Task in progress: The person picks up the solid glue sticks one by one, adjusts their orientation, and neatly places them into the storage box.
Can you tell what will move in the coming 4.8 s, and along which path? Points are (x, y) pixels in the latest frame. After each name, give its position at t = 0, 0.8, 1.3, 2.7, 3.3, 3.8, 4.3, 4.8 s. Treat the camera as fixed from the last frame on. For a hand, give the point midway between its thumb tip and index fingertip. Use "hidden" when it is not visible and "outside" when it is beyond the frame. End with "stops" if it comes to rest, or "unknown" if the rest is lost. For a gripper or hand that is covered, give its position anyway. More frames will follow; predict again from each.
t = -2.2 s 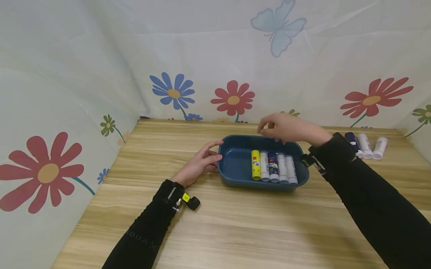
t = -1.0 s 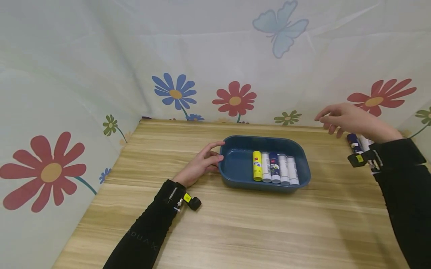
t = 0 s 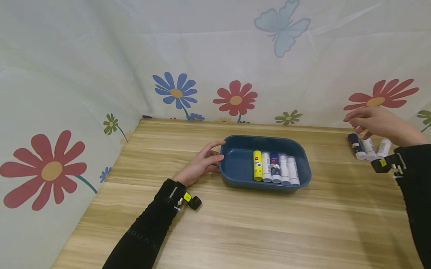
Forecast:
navy glue stick with white base: (357, 146) (357, 146) (357, 146) (357, 146) (353, 146) (350, 146) (348, 143) (345, 142)
thick white glue stick: (384, 148) (384, 148) (384, 148) (384, 148) (387, 148) (389, 147) (392, 148) (395, 148)
right hand: (344, 121) (348, 122) (353, 130) unknown

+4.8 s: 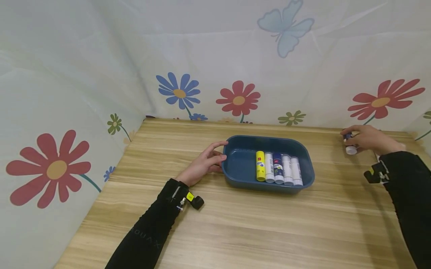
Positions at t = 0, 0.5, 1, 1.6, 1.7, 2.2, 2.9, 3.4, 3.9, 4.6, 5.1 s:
navy glue stick with white base: (349, 143) (342, 141) (339, 139) (331, 139) (331, 139) (326, 139) (318, 136) (312, 136) (309, 136) (303, 134) (296, 134)
thick white glue stick: (401, 149) (403, 150) (410, 156) (419, 162) (420, 162) (426, 167) hidden hidden hidden hidden hidden
right hand: (342, 139) (335, 137) (332, 135) (325, 136) (325, 136) (319, 136) (313, 133) (307, 134) (304, 135) (299, 133) (292, 133)

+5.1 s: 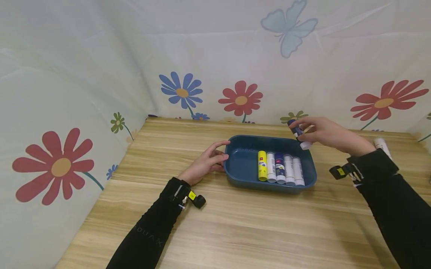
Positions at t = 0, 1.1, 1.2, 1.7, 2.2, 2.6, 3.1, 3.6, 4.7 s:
navy glue stick with white base: (299, 134) (265, 142) (263, 143) (262, 157) (260, 159) (258, 161) (255, 166) stops
right hand: (294, 133) (261, 143) (260, 145) (256, 155) (254, 158) (252, 159) (251, 164) (252, 163) (264, 144)

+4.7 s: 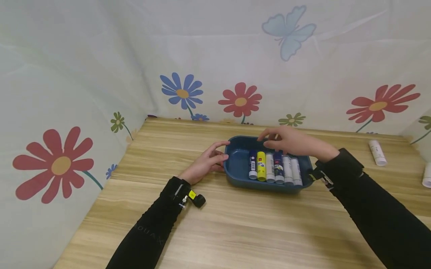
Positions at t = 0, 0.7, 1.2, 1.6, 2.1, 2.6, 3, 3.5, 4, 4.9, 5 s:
right hand: (263, 144) (283, 128) (292, 129) (307, 123) (335, 114) (358, 111) (371, 110) (380, 115) (372, 123) (369, 133) (369, 133)

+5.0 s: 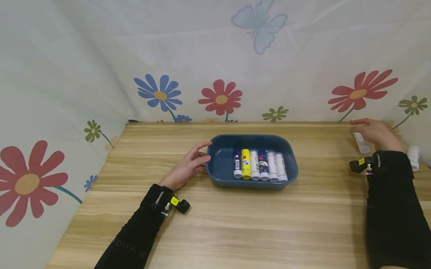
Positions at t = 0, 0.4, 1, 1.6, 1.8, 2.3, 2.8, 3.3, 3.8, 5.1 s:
white glue stick: (361, 140) (361, 140) (361, 141) (358, 140) (357, 137) (355, 132) (351, 122) (340, 121) (327, 122) (308, 123)
right hand: (351, 123) (351, 125) (351, 130) (352, 131) (351, 128) (348, 121) (343, 112) (330, 112) (317, 114) (298, 116)

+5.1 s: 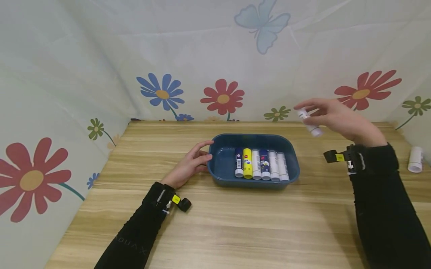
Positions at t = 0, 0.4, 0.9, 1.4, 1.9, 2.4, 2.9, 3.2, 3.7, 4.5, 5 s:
white glue stick: (310, 123) (301, 126) (290, 132) (280, 139) (272, 143) (259, 147) (247, 152) (244, 155) (238, 157) (233, 161) (230, 165)
right hand: (300, 116) (291, 120) (279, 127) (269, 135) (263, 140) (250, 143) (240, 150) (238, 152) (232, 154) (229, 156) (228, 161)

